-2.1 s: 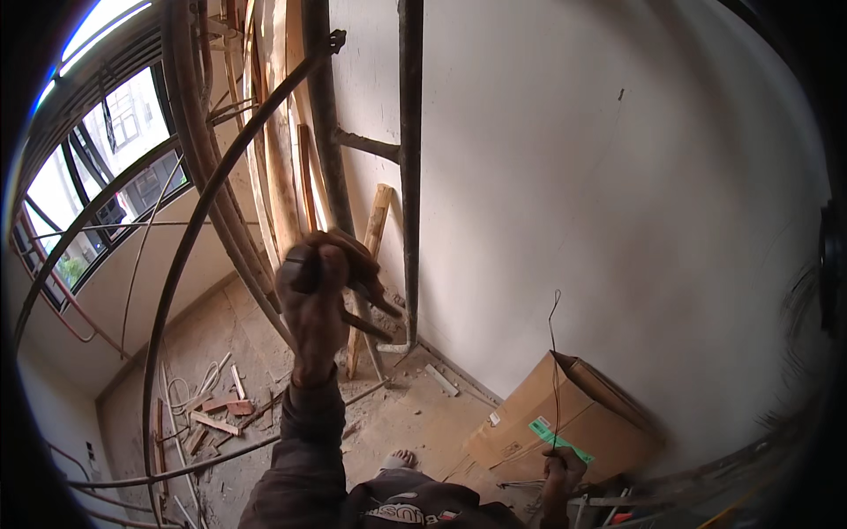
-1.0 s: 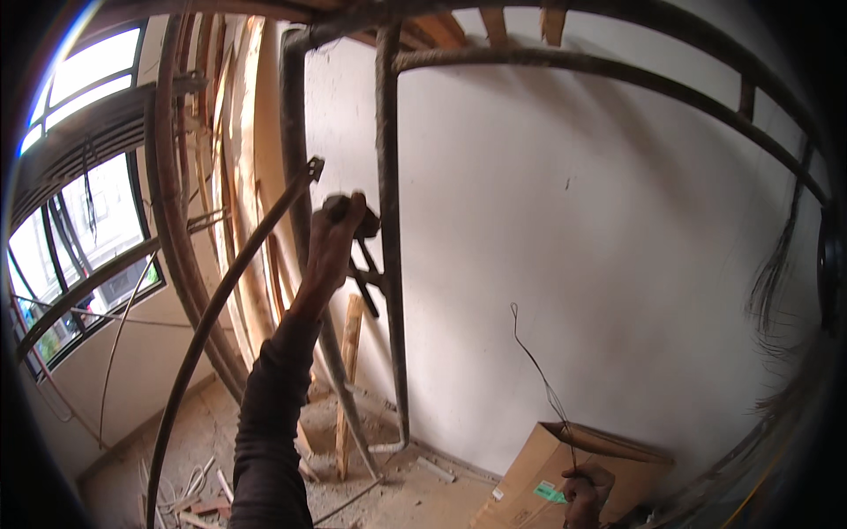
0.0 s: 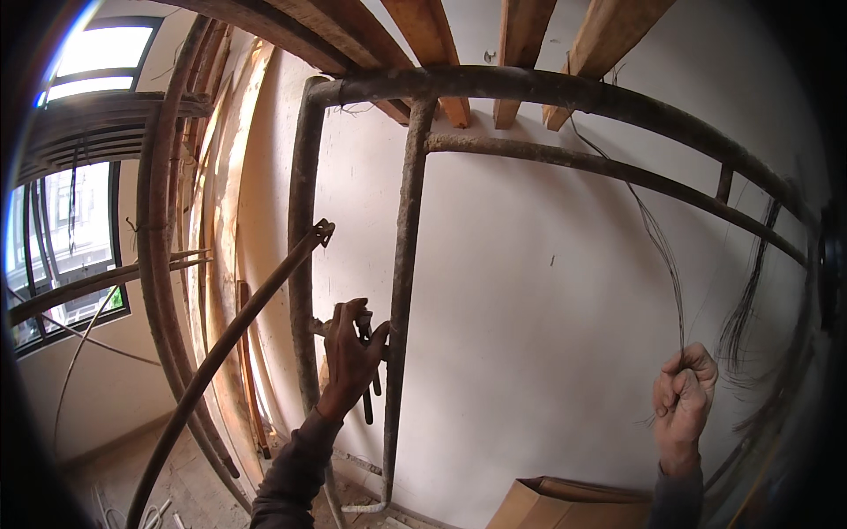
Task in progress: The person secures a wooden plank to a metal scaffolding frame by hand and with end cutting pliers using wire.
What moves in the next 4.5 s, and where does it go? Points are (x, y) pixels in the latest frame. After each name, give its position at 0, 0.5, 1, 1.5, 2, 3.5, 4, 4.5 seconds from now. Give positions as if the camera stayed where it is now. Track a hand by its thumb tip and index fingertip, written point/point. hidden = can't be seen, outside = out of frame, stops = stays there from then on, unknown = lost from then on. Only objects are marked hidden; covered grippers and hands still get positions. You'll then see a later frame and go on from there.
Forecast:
folded length of tie wire: (659, 241) (646, 159) (609, 80) (582, 57) (579, 56) (573, 45) (551, 60) (554, 136)
left hand: (385, 325)/(365, 305) (412, 226)/(409, 195) (465, 102)/(465, 68) (485, 58)/(479, 18) (511, 43)/(506, 22) (502, 50)/(495, 47) (507, 50)/(500, 53) (512, 54)/(508, 56)
right hand: (677, 373)/(669, 374) (669, 278)/(653, 276) (649, 140)/(626, 118) (628, 115)/(605, 96) (624, 107)/(599, 78) (607, 112)/(596, 70) (560, 105)/(546, 91) (539, 101)/(518, 101)

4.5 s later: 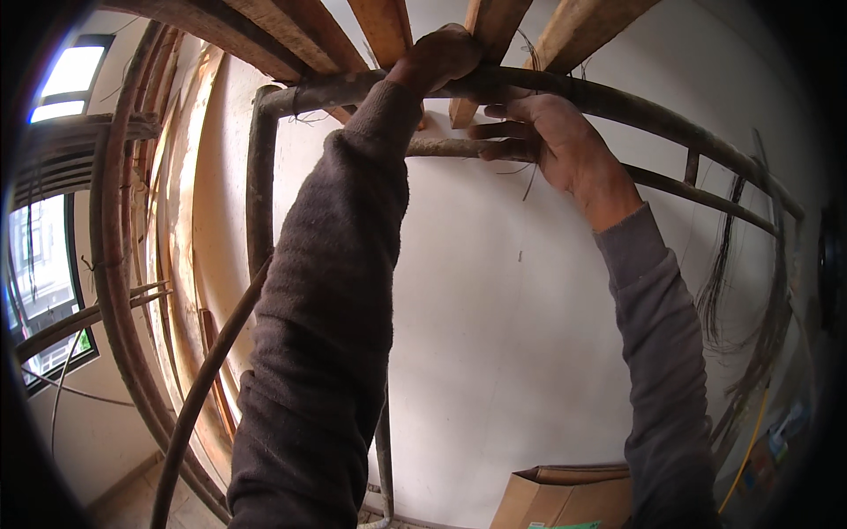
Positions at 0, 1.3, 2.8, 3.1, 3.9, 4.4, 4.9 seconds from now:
folded length of tie wire: (519, 132) (503, 109) (530, 40) (524, 43) (519, 41) (508, 37) (504, 39)
left hand: (472, 52)/(467, 54) (470, 108)/(477, 91) (471, 80)/(479, 80) (472, 88)/(477, 87) (512, 100)/(501, 99) (481, 88)/(494, 80) (499, 111)/(501, 97)
right hand: (507, 98)/(483, 99) (511, 95)/(493, 92) (571, 102)/(552, 58) (562, 92)/(543, 58) (556, 101)/(545, 65) (553, 89)/(528, 46) (527, 92)/(516, 48)

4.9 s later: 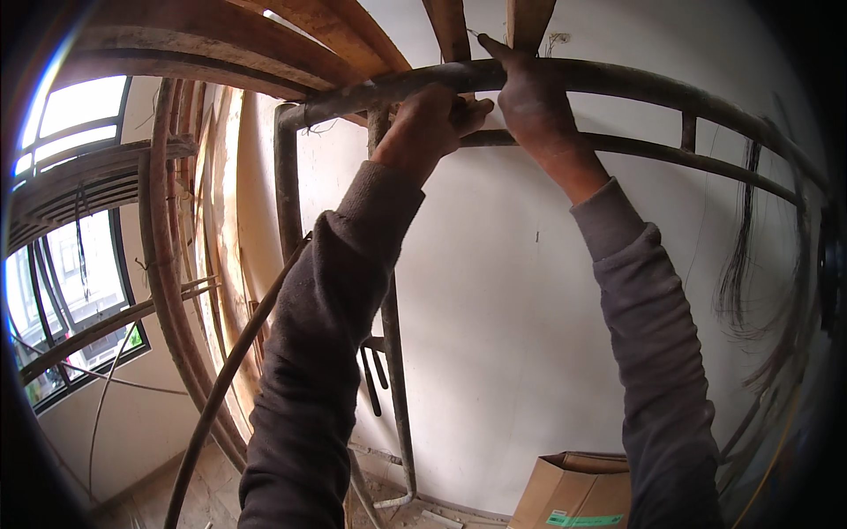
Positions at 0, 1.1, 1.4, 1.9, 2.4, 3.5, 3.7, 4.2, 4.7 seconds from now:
folded length of tie wire: (472, 33) (481, 48) (484, 48) (480, 49) (486, 44) (474, 65) (474, 73) (475, 84) (474, 91)
left hand: (480, 101)/(484, 87) (469, 110)/(456, 107) (460, 117)/(441, 109) (449, 102)/(451, 88) (437, 105)/(445, 93) (451, 101)/(458, 93) (455, 106)/(463, 93) (469, 102)/(470, 85) (469, 85)/(476, 76)
right hand: (503, 79)/(486, 39) (505, 81)/(503, 65) (503, 90)/(511, 65) (519, 100)/(502, 99) (525, 76)/(507, 67) (499, 96)/(481, 96) (491, 101)/(475, 99) (483, 101)/(473, 110) (473, 101)/(476, 115)

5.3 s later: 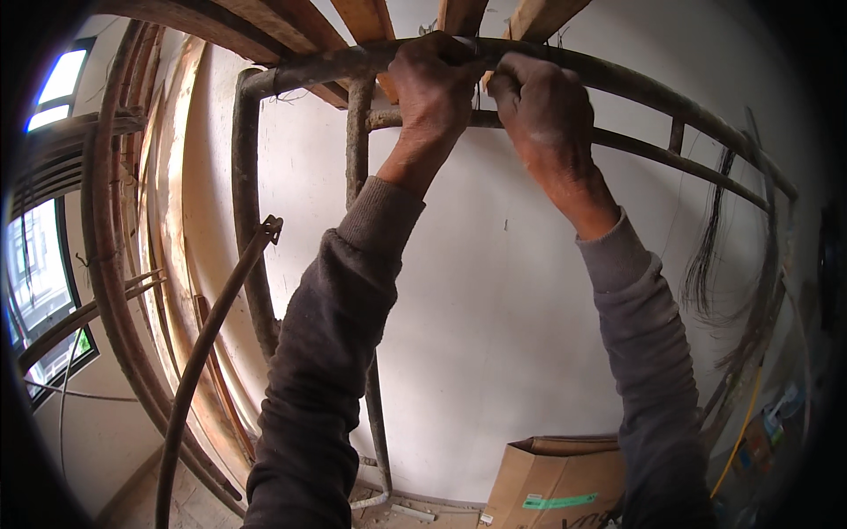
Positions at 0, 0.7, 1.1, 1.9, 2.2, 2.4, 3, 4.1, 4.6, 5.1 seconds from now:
folded length of tie wire: (478, 73) (460, 45) (467, 52) (476, 53) (473, 69) (469, 69) (474, 78) (467, 92) hidden hidden
left hand: (486, 62)/(471, 57) (462, 64)/(459, 67) (465, 73)/(467, 77) (469, 67)/(476, 60) (466, 62)/(470, 50) (466, 58)/(468, 55) (474, 73)/(471, 61) (461, 75)/(440, 63) (468, 55)/(463, 45) (430, 109)/(413, 94)
right hand: (491, 77)/(496, 80) (473, 59)/(480, 58) (483, 56)/(495, 61) (492, 69)/(499, 72) (487, 90)/(484, 84) (483, 95)/(477, 89) (468, 126)/(462, 95) (453, 425)/(442, 418) outside outside

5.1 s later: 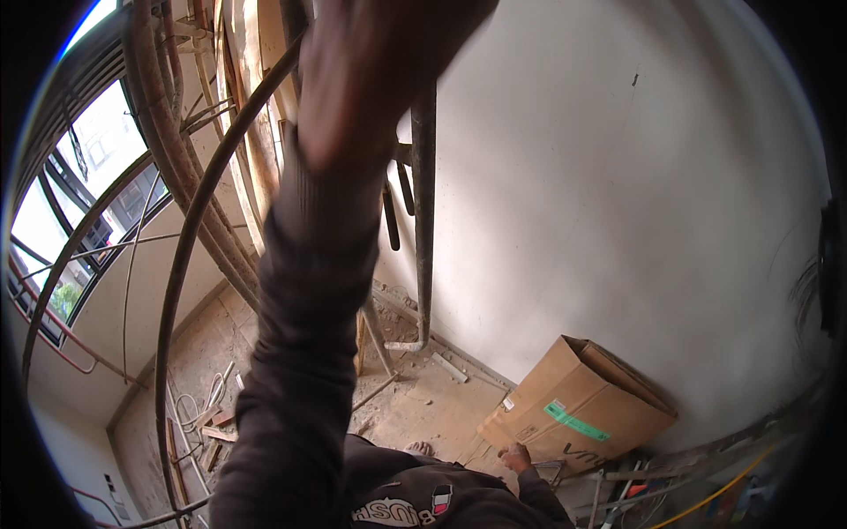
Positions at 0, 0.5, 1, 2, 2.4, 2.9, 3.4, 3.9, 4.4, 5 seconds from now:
end cutting pliers: (397, 196) (388, 160) (307, 81) outside outside outside outside outside hidden outside
right hand: (502, 458)/(497, 456) (503, 479)/(498, 480) (506, 428)/(501, 422) (687, 141)/(667, 55) (709, 37)/outside (699, 26)/outside outside (650, 3)/(630, 1) outside (590, 6)/(598, 16)

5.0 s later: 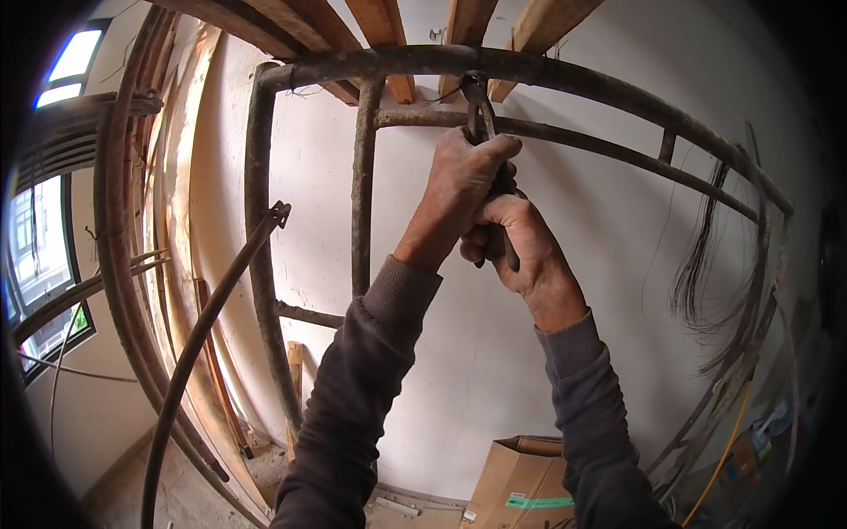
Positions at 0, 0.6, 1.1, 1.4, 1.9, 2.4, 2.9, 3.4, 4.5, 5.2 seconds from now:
end cutting pliers: (484, 139) (482, 131) (489, 138) (489, 146) (484, 149) (487, 145) (498, 150) (498, 148) (546, 126) (543, 126)
folded length of tie wire: (471, 74) (470, 66) (477, 67) (475, 66) (470, 63) (467, 62) (466, 62) (463, 56) (463, 68) (468, 72)
left hand: (517, 141)/(507, 150) (513, 139)/(503, 147) (525, 121)/(521, 143) (497, 120)/(498, 141) (504, 97)/(509, 124) (493, 106)/(502, 135) (518, 111)/(501, 141) (505, 90)/(529, 121) (531, 86)/(558, 105) (547, 76)/(568, 95)
right hand: (474, 206)/(479, 213) (472, 202)/(479, 209) (481, 198)/(482, 186) (485, 209)/(482, 199) (517, 197)/(464, 169) (490, 184)/(471, 200) (492, 212)/(474, 204) (531, 191)/(481, 180) (589, 184)/(568, 178) (594, 180)/(560, 180)

